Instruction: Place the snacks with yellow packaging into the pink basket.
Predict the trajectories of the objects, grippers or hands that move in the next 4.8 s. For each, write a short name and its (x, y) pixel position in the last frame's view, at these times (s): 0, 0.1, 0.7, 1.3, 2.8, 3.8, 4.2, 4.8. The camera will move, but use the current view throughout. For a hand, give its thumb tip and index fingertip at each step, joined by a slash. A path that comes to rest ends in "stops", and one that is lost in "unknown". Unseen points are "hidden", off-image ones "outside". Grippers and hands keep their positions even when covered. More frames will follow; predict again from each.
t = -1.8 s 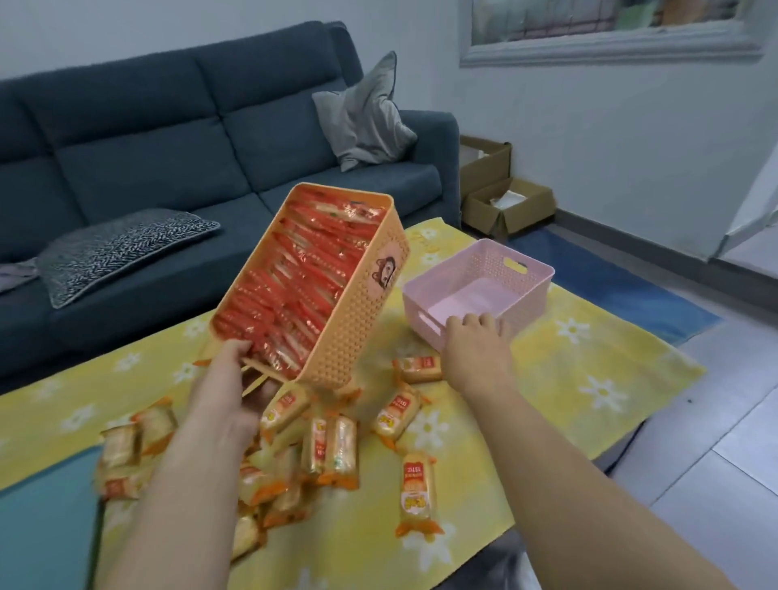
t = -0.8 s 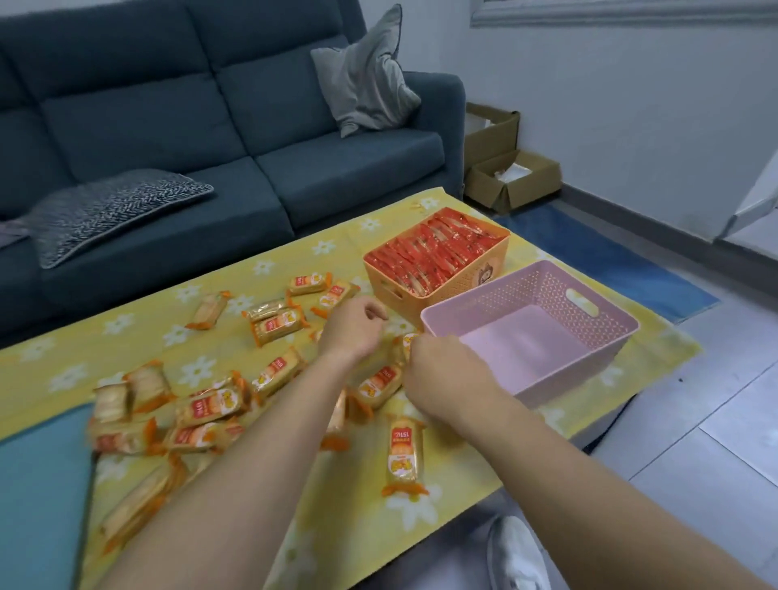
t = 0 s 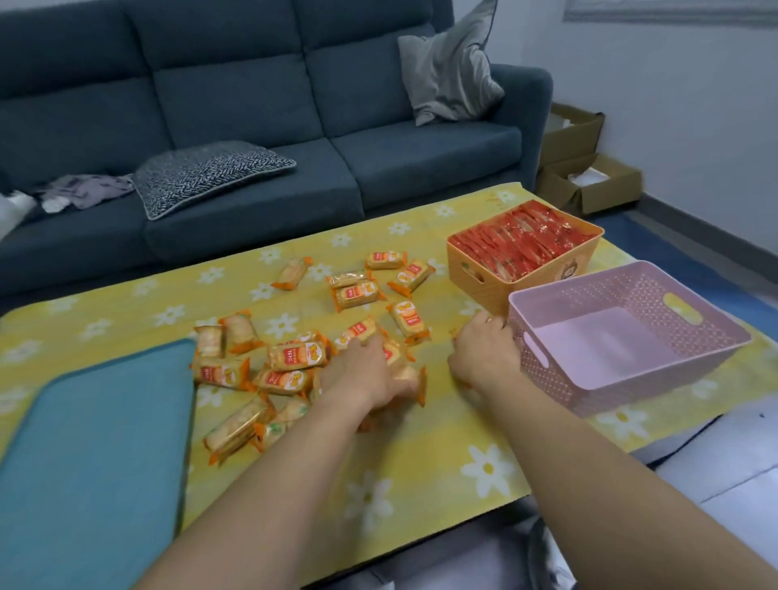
bunch of yellow snack packets: hidden (385, 377) (350, 394) (380, 323) (583, 388) (556, 385) stops
left hand: (421, 383)/(378, 344) (417, 393)/(389, 354) (351, 357)/(331, 374) (370, 307)/(365, 320) (544, 352)/(563, 322) (535, 326)/(522, 323) (539, 349)/(525, 299) (516, 340)/(520, 320)
right hand: (462, 345)/(485, 327) (465, 348)/(487, 324) (353, 379)/(365, 377) (374, 313)/(382, 315) (590, 329)/(596, 331) (528, 370)/(534, 362) (535, 358)/(515, 337) (534, 415)/(552, 401)

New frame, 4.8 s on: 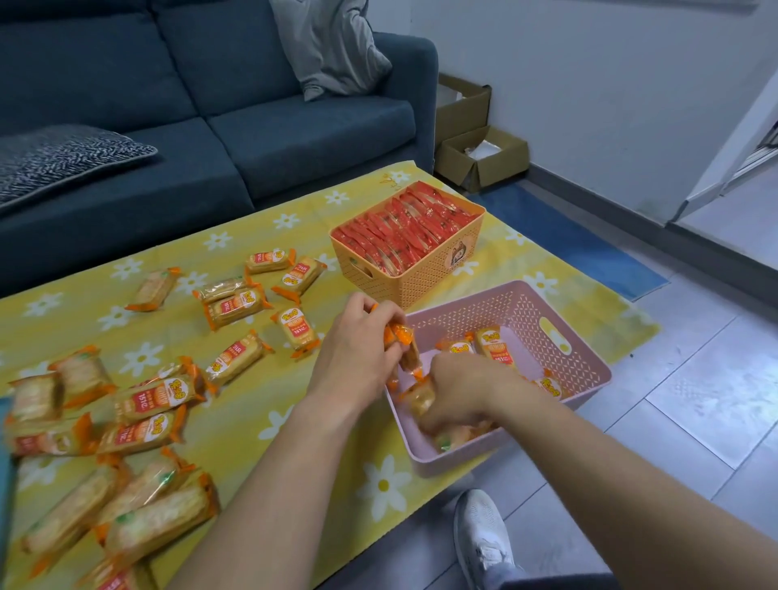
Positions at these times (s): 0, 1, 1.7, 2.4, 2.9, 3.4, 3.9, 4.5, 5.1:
bunch of yellow snack packets: (444, 380) (452, 375) (439, 366) (446, 364) (452, 354) (452, 346) (438, 347) stops
left hand: (403, 343)/(404, 320) (421, 353)/(429, 339) (428, 352)/(429, 334) (444, 345)/(444, 337) (459, 345)/(464, 333) (457, 337)/(459, 334) (473, 340)/(484, 322) stops
right hand: (425, 422)/(443, 403) (485, 426)/(488, 386) (452, 339)/(435, 336) (458, 358)/(481, 338) (498, 336)/(489, 319) (485, 334)/(492, 309) (517, 357)/(502, 336) (521, 314)/(498, 306) (515, 323)/(500, 335)

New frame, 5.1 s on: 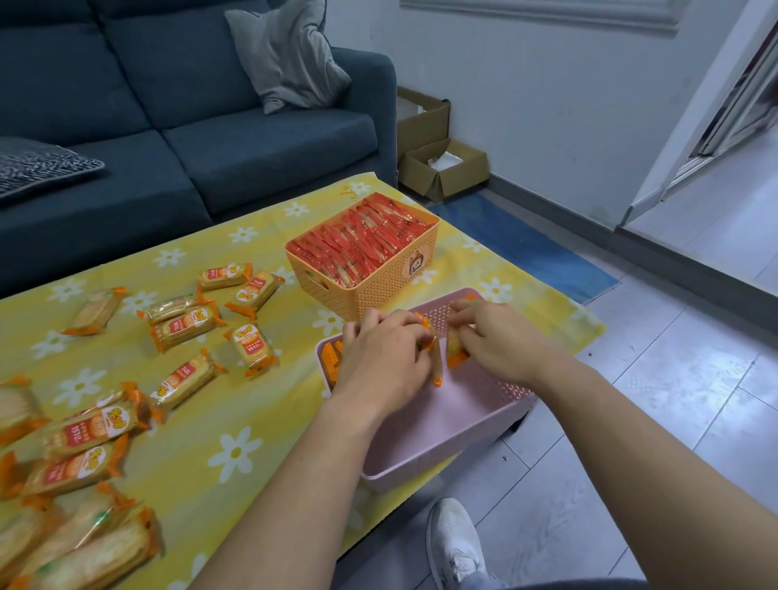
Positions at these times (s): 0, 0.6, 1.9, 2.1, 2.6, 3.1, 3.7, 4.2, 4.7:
bunch of yellow snack packets: hidden hidden (158, 402) (158, 406) (98, 423) (103, 440) (90, 422) (398, 340) (416, 410)
left hand: (428, 345)/(434, 331) (428, 346)/(433, 332) (180, 409)/(183, 357) (188, 402)/(190, 379) (83, 456)/(47, 429) (96, 500)/(62, 411) (92, 416)/(75, 409) (426, 354)/(388, 303) (391, 337)/(393, 336)
right hand: (466, 330)/(453, 342) (442, 353)/(452, 289) (240, 361)/(244, 338) (248, 356)/(254, 335) (96, 439)/(105, 392) (95, 478)/(104, 396) (39, 398)/(68, 412) (415, 299)/(396, 319) (497, 317)/(487, 317)

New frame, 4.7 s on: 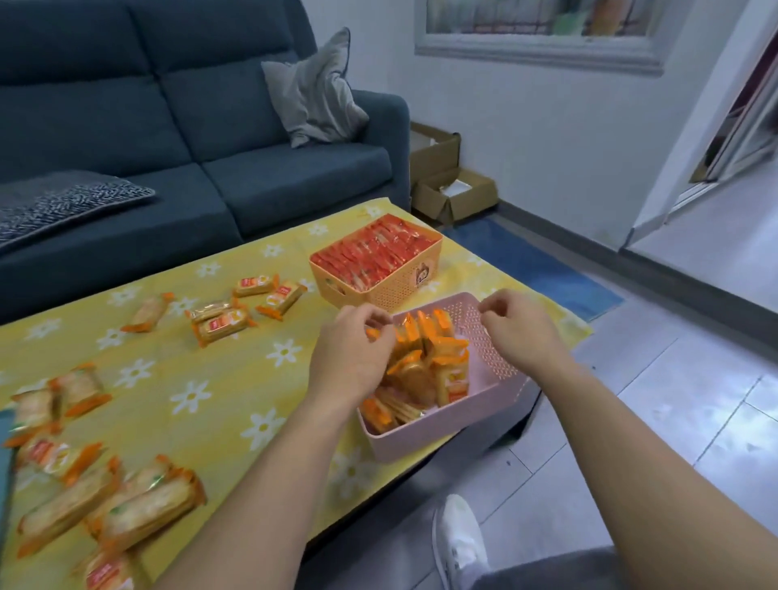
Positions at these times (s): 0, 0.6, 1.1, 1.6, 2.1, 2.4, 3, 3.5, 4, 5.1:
bunch of yellow snack packets: (416, 383) (421, 384) (423, 386) (418, 388) (396, 390) (389, 402) (378, 411) (406, 410) (407, 411) (405, 404)
left hand: (396, 324)/(397, 323) (423, 335)/(443, 344) (431, 328)/(444, 314) (443, 343)/(437, 326) (360, 316)/(346, 311) (329, 324)/(335, 303) (324, 312)/(325, 295) (340, 328)/(341, 322) (376, 375)/(357, 354) (413, 384)/(388, 353)
right hand: (485, 310)/(477, 312) (477, 326)/(471, 309) (477, 313)/(453, 311) (475, 319)/(461, 288) (421, 338)/(410, 336) (397, 380)/(407, 356) (342, 391)/(349, 394) (393, 418)/(398, 401) (415, 398)/(406, 397) (423, 406)/(418, 395)

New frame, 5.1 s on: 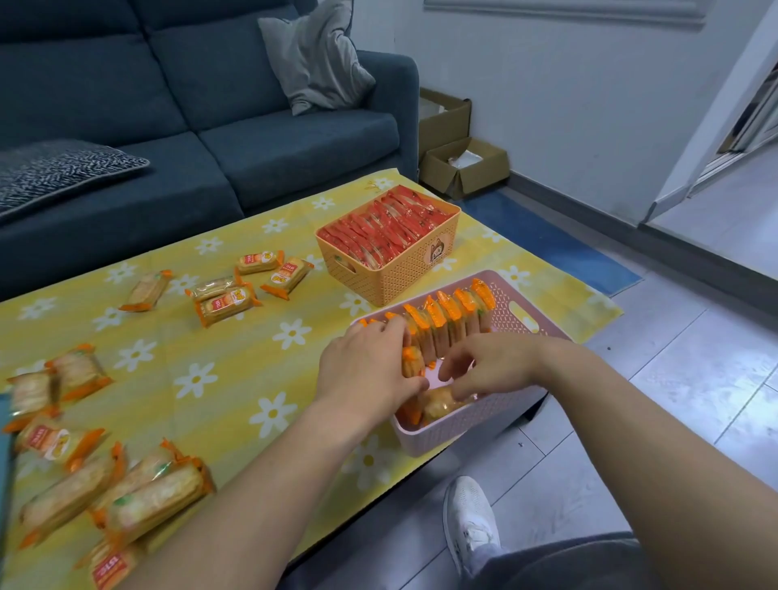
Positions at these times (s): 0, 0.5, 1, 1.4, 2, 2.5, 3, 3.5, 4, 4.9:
bunch of yellow snack packets: (425, 392) (423, 386) (425, 363) (426, 375) (429, 376) (435, 364) (418, 369) stops
bunch of yellow snack packets: (122, 499) (122, 499) (122, 499) (122, 499) (122, 499) (122, 499) (122, 499) (123, 508) (135, 491) (25, 453)
left hand: (433, 370)/(406, 337) (426, 376)/(400, 345) (422, 366)/(392, 329) (422, 368)/(428, 344) (424, 371)/(425, 344) (439, 351)/(438, 329) (357, 333)/(361, 333) (26, 564)/(26, 548) (98, 549)/(35, 494) outside
right hand: (445, 394)/(438, 381) (450, 403)/(439, 391) (430, 367)/(456, 346) (471, 359)/(467, 360) (482, 374)/(487, 361) (450, 388)/(466, 375) (397, 324)/(388, 318) (158, 513)/(121, 478) (162, 520)/(138, 461) (23, 469)/(53, 433)

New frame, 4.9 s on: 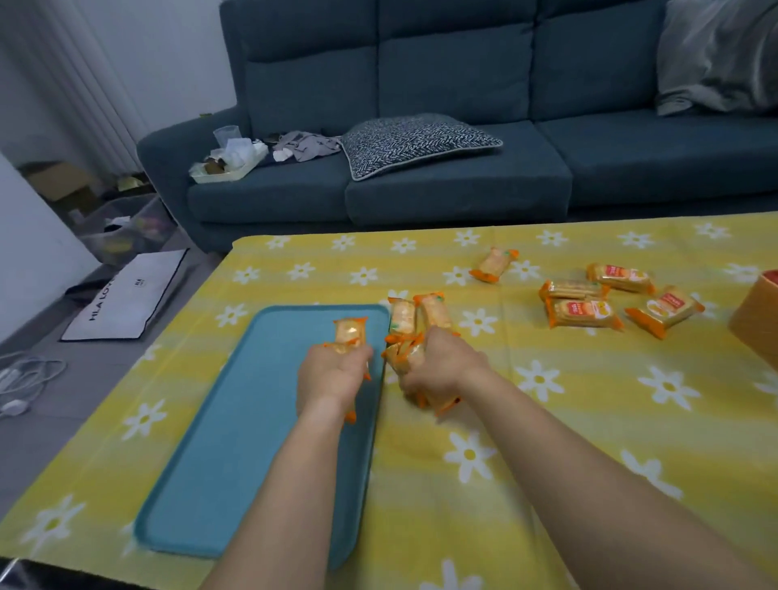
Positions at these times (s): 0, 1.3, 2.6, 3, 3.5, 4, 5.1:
bunch of yellow snack packets: (389, 362) (462, 328) outside outside outside outside outside
left hand: (368, 349)/(360, 365) (456, 302)/(452, 317) outside outside outside outside outside
right hand: (401, 381)/(421, 362) (464, 309)/(466, 306) outside outside outside outside outside

